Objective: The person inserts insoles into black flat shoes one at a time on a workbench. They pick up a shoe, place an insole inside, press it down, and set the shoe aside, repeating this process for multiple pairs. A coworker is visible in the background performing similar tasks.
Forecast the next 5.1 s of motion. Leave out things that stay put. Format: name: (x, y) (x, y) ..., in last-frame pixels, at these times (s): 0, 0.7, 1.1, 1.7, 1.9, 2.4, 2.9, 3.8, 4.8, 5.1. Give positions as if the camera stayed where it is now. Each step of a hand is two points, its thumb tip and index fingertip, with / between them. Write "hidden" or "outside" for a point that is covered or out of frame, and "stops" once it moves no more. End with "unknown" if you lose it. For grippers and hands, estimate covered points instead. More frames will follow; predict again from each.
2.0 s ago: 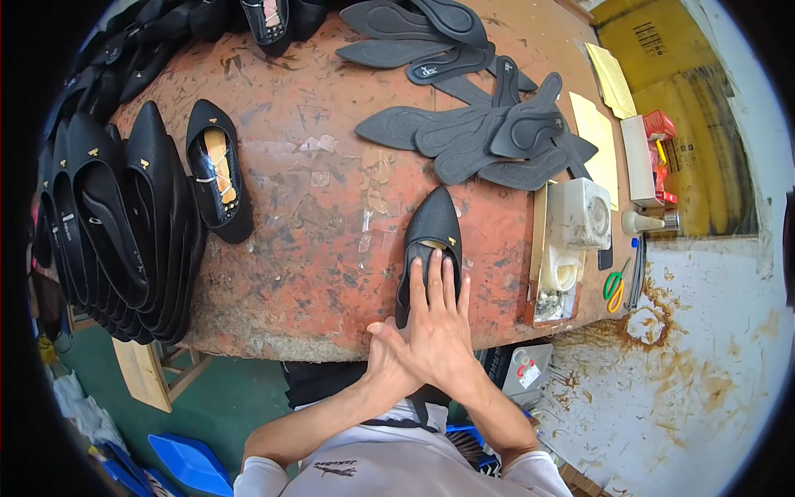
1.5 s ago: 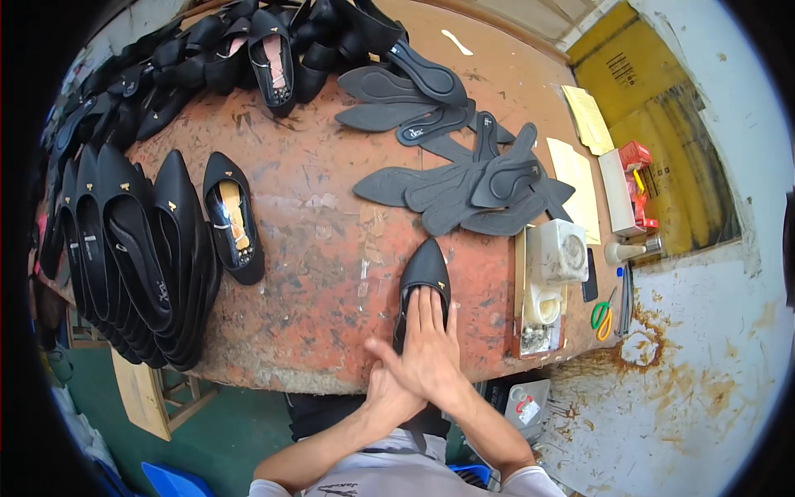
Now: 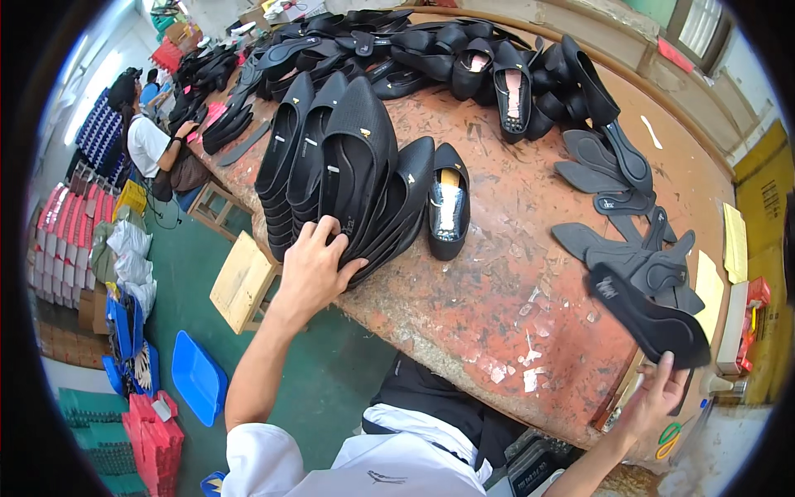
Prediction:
black pointed flat shoe: (448, 201) (469, 229) (545, 315) (543, 352) (539, 350) (542, 349) (542, 354) (568, 338) (476, 210) (343, 138)
black insole: (648, 317) (540, 407) (581, 440) (554, 362) (545, 358) (535, 362) (530, 367) hidden (482, 229) (358, 161)
left hand: (359, 262)/(337, 248) (473, 285)/(447, 276) (482, 355)/(479, 340) (482, 380)/(477, 340) (483, 381)/(476, 341) (487, 385)/(480, 356) (492, 399)/(490, 375) (532, 426)/(532, 396) (456, 315)/(426, 312) (376, 225)/(354, 222)
right hand: (664, 354)/(670, 345) (506, 422)/(516, 402) (536, 424)/(547, 413) (522, 387)/(525, 371) (503, 382)/(506, 366) (534, 379)/(569, 353) (544, 369)/(569, 347) (524, 341)/(559, 338) (569, 342)/(569, 320) (440, 283)/(458, 257)

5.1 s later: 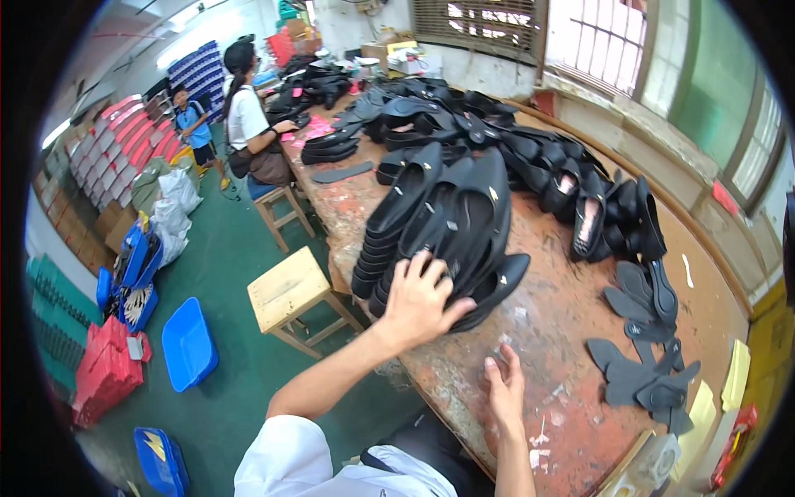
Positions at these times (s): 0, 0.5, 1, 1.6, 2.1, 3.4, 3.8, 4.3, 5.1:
black pointed flat shoe: (476, 224) (475, 238) (443, 212) (391, 169) (405, 168) stops
stack of nested black shoes: (429, 242) (432, 249) (413, 224) (384, 194) stops
black insole: (468, 242) (474, 257) (443, 229) hidden hidden hidden (391, 182) stops
black insole: hidden hidden hidden hidden hidden (568, 467) (531, 426) (548, 410) (613, 423)
bunch of dark gray insoles: (636, 379) (636, 379) (636, 379) (636, 379) (632, 386) (617, 344) stops
left hand: (464, 298)/(446, 289) (376, 275)/(356, 223) (362, 248)/(357, 208) (326, 205)/(326, 185) (551, 320)/(570, 297) (618, 367)/(628, 355) (566, 186)/(566, 144) (546, 183)/(544, 152) (521, 276)/(505, 248)
right hand: (488, 360)/(505, 344) (475, 317)/(499, 312) (437, 280)/(462, 275) (398, 238)/(424, 237) (632, 394)/(659, 383) (586, 476)/(593, 463) (540, 419)/(554, 409) (556, 403)/(568, 393) (644, 393)/(642, 385)

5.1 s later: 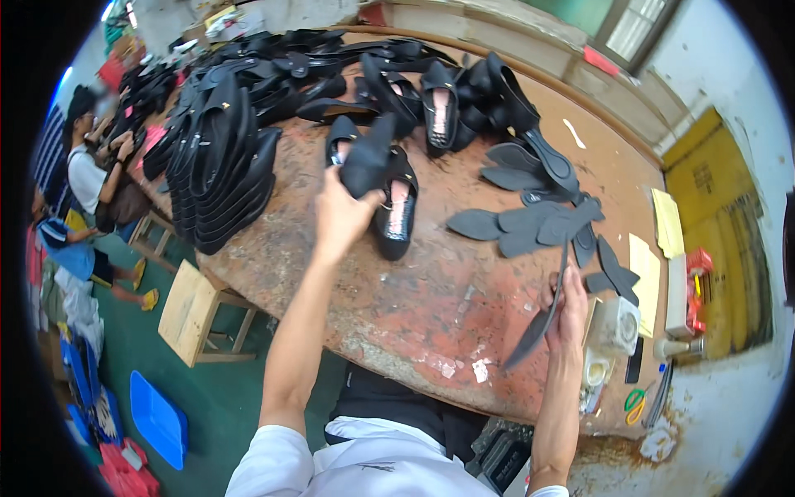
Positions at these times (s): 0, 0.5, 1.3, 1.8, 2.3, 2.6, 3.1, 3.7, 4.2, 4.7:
black pointed flat shoe: (368, 159) (458, 373) (455, 369) (454, 373) (502, 340) (502, 338) (507, 336) (504, 338) (284, 263) (282, 253)
black insole: (547, 311) (546, 376) (464, 371) (454, 373) (497, 360) hidden hidden hidden (283, 272) (280, 256)
left hand: (375, 194)/(348, 171) (403, 379)/(424, 341) (417, 386)/(410, 353) (416, 387)/(408, 359) (468, 422)/(473, 406) (496, 414)/(495, 397) (493, 411)/(489, 390) (489, 417)/(486, 387) (300, 320)/(285, 303) (360, 284)/(334, 242)
right hand: (567, 271)/(562, 262) (529, 401)/(552, 382) (429, 378)/(432, 365) (463, 383)/(497, 368) (474, 386)/(495, 362) (461, 376)/(507, 343) (472, 349)/(513, 321) (465, 328)/(507, 319) (575, 282)/(598, 271) (656, 277)/(654, 270)

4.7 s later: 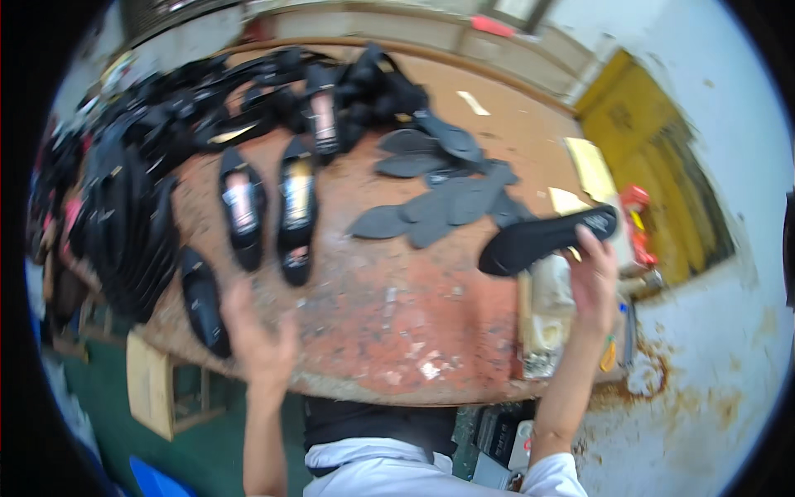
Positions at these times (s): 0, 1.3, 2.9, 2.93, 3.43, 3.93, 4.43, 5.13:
black pointed flat shoe: (297, 196) (405, 368) (444, 324) (443, 325) (443, 320) (448, 322) (446, 321) (191, 271)
black insole: (547, 240) (409, 363) (436, 335) (434, 338) hidden hidden hidden (190, 285)
black insole: (478, 194) (478, 194) (478, 194) (478, 194) (478, 194) (478, 194) (478, 194) (494, 186)
left hand: (279, 314)/(242, 279) (370, 391)/(346, 352) (447, 402)/(443, 375) (448, 402)/(444, 374) (450, 403)/(441, 376) (453, 404)/(437, 381) (451, 397)/(445, 372) (218, 342)/(203, 329)
right hand: (584, 228)/(580, 221) (384, 384)/(382, 367) (405, 378)/(442, 333) (403, 366)/(443, 323) (397, 362)/(441, 321) (405, 342)/(446, 316) (420, 344)/(442, 316) (505, 202)/(508, 193)

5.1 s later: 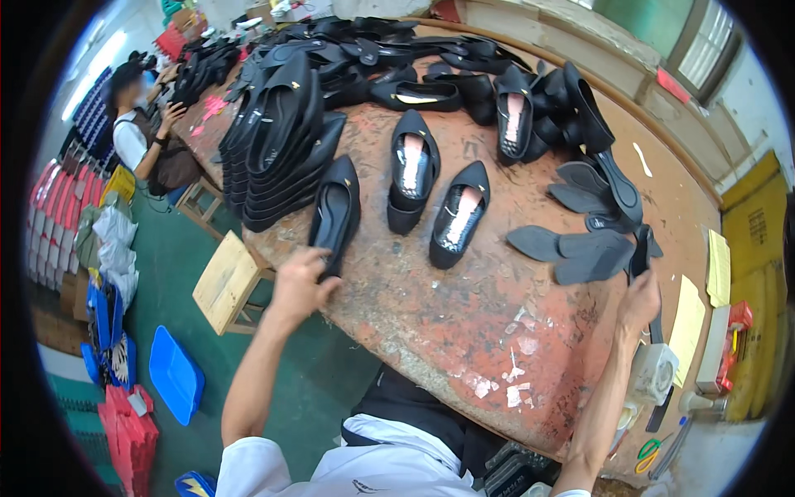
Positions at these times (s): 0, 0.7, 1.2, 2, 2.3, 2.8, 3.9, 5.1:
black pointed flat shoe: (334, 211) (358, 209) stops
black pointed flat shoe: (460, 215) (461, 250) (510, 372) (507, 374) (504, 372) (547, 354) (544, 345) (326, 185)
black insole: (641, 252) (521, 374) (528, 387) (513, 379) (502, 379) (532, 378) hidden (321, 198)
left hand: (332, 284)/(323, 267) (430, 316)/(420, 299) (455, 395)/(454, 353) (455, 401)/(452, 371) (455, 404)/(449, 374) (483, 447)/(490, 429) (508, 440)/(504, 411) (481, 305)/(501, 276)
right hand: (646, 271)/(651, 264) (491, 388)/(507, 374) (506, 413)/(511, 400) (478, 399)/(481, 388) (503, 400)/(539, 384) (531, 373)/(543, 365) (490, 353)/(533, 342) (572, 297)/(582, 277)

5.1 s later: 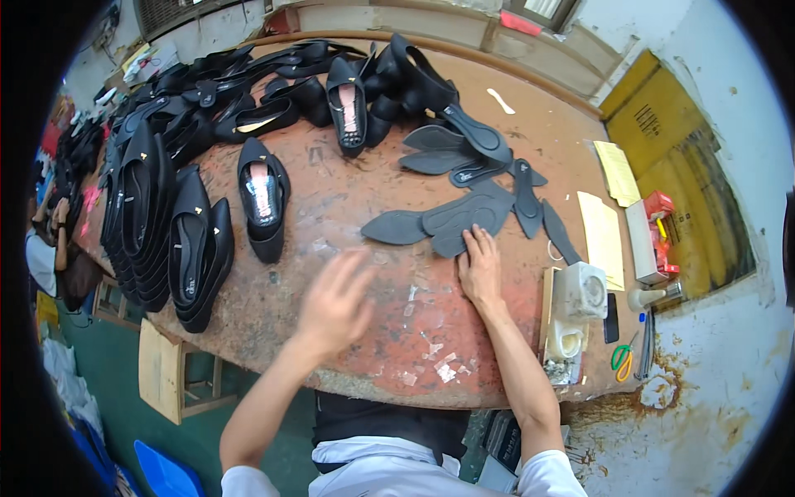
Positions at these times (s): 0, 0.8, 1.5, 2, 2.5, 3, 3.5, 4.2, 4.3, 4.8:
black pointed flat shoe: (261, 190) (247, 194) (380, 231) (407, 359) (408, 357) (408, 362) (461, 322) (468, 313) stops
black insole: (560, 232) (580, 193) (457, 360) (449, 374) (424, 367) (416, 376) (461, 360) hidden hidden hidden
left hand: (366, 301)/(371, 266) (277, 228)/(259, 218) (353, 271)/(349, 259) (371, 397)/(346, 361) (379, 398)/(362, 370) (381, 396)/(363, 375) (450, 411)/(451, 390) (442, 401)/(446, 363) (440, 403)/(442, 364) (438, 402)/(429, 366)
right hand: (464, 253)/(466, 231) (578, 200)/(584, 193) (442, 382)/(444, 368) (436, 398)/(436, 382) (394, 387)/(394, 374) (429, 378)/(453, 354) (417, 403)/(450, 360) (410, 328)/(450, 307) (406, 327)/(444, 309) (398, 313)/(435, 311)

